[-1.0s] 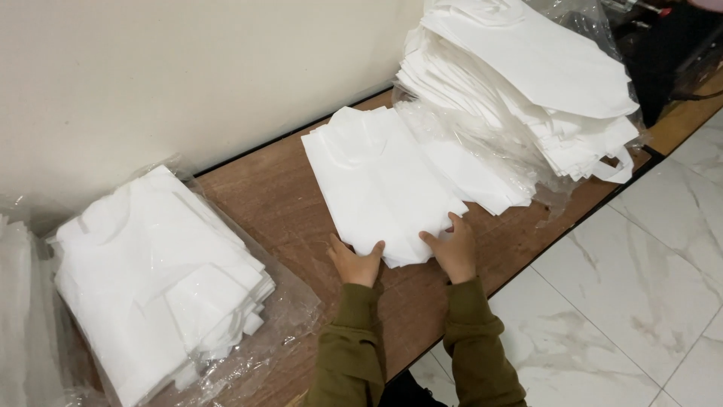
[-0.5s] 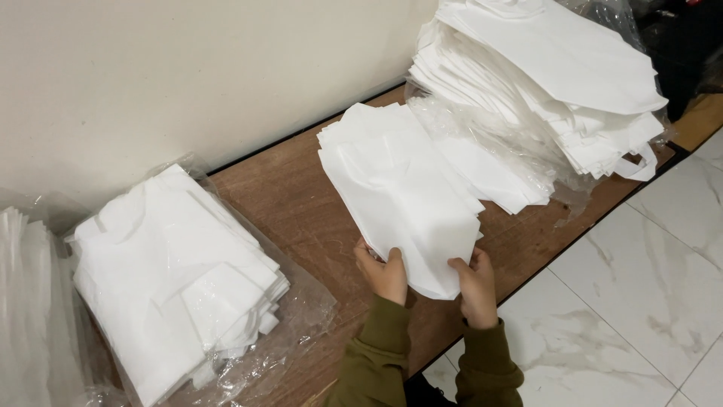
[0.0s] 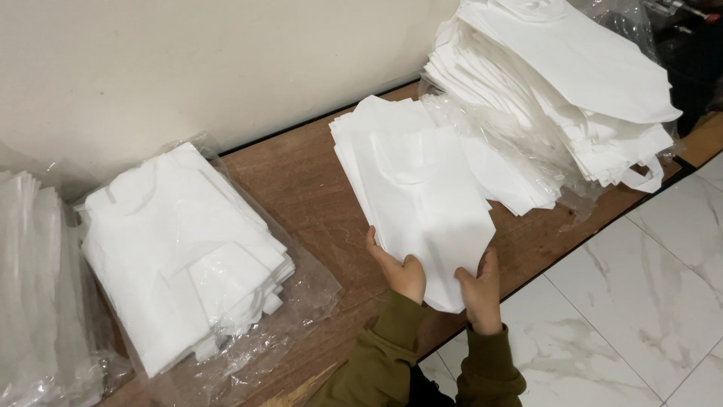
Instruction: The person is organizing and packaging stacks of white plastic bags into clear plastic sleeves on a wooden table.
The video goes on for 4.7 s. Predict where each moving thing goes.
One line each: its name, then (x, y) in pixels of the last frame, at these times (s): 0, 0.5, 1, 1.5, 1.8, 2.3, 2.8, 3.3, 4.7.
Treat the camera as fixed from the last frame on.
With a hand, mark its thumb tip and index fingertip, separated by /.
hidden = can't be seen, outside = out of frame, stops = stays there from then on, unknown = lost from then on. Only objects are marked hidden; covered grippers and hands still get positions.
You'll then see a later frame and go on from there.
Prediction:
small bunch of white bags: (427, 217) (451, 222) (465, 210) (416, 253) outside (335, 397) (339, 333) (309, 332) (250, 379)
clear plastic sleeve holding white bags: (198, 266) (198, 266) (198, 266) (198, 266) (198, 266) (190, 269) (184, 271) (180, 277) (185, 271)
left hand: (406, 261)/(372, 226) (412, 278)/(414, 237) (459, 299)/(463, 284) (272, 364)/(271, 371) (194, 360)/(202, 363) (139, 374)/(185, 322) (144, 385)/(182, 334) outside/(176, 344) outside/(202, 354)
right hand: (450, 269)/(471, 245) (452, 281)/(487, 248) (467, 277)/(475, 256) (479, 334)/(482, 324) (433, 374)/(429, 367) (427, 378)/(412, 379) outside/(405, 373) (394, 378)/(383, 358) (292, 404)/(291, 365)

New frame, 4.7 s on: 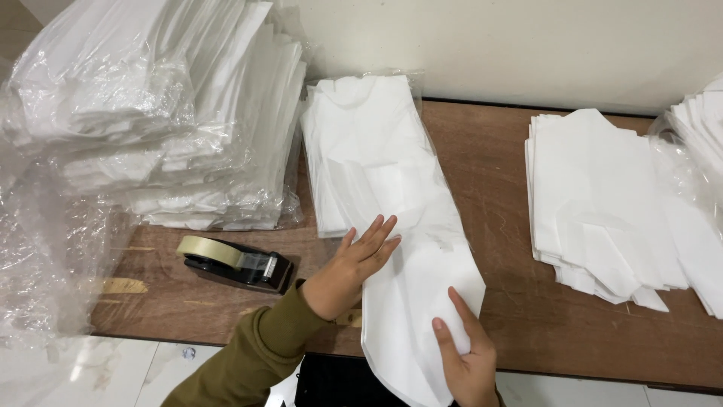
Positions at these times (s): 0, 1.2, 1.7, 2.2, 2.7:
small bunch of white bags: (412, 283) (374, 177) (372, 168) (377, 164) (380, 163)
left hand: (344, 267)/(399, 240) (359, 281)/(405, 246) (360, 286)/(403, 250) (363, 287)/(406, 251) (377, 300)/(426, 271)
right hand: (439, 323)/(451, 294) (402, 245)/(404, 226) (388, 240)/(413, 211) (376, 245)/(394, 208) (375, 230)/(404, 201)

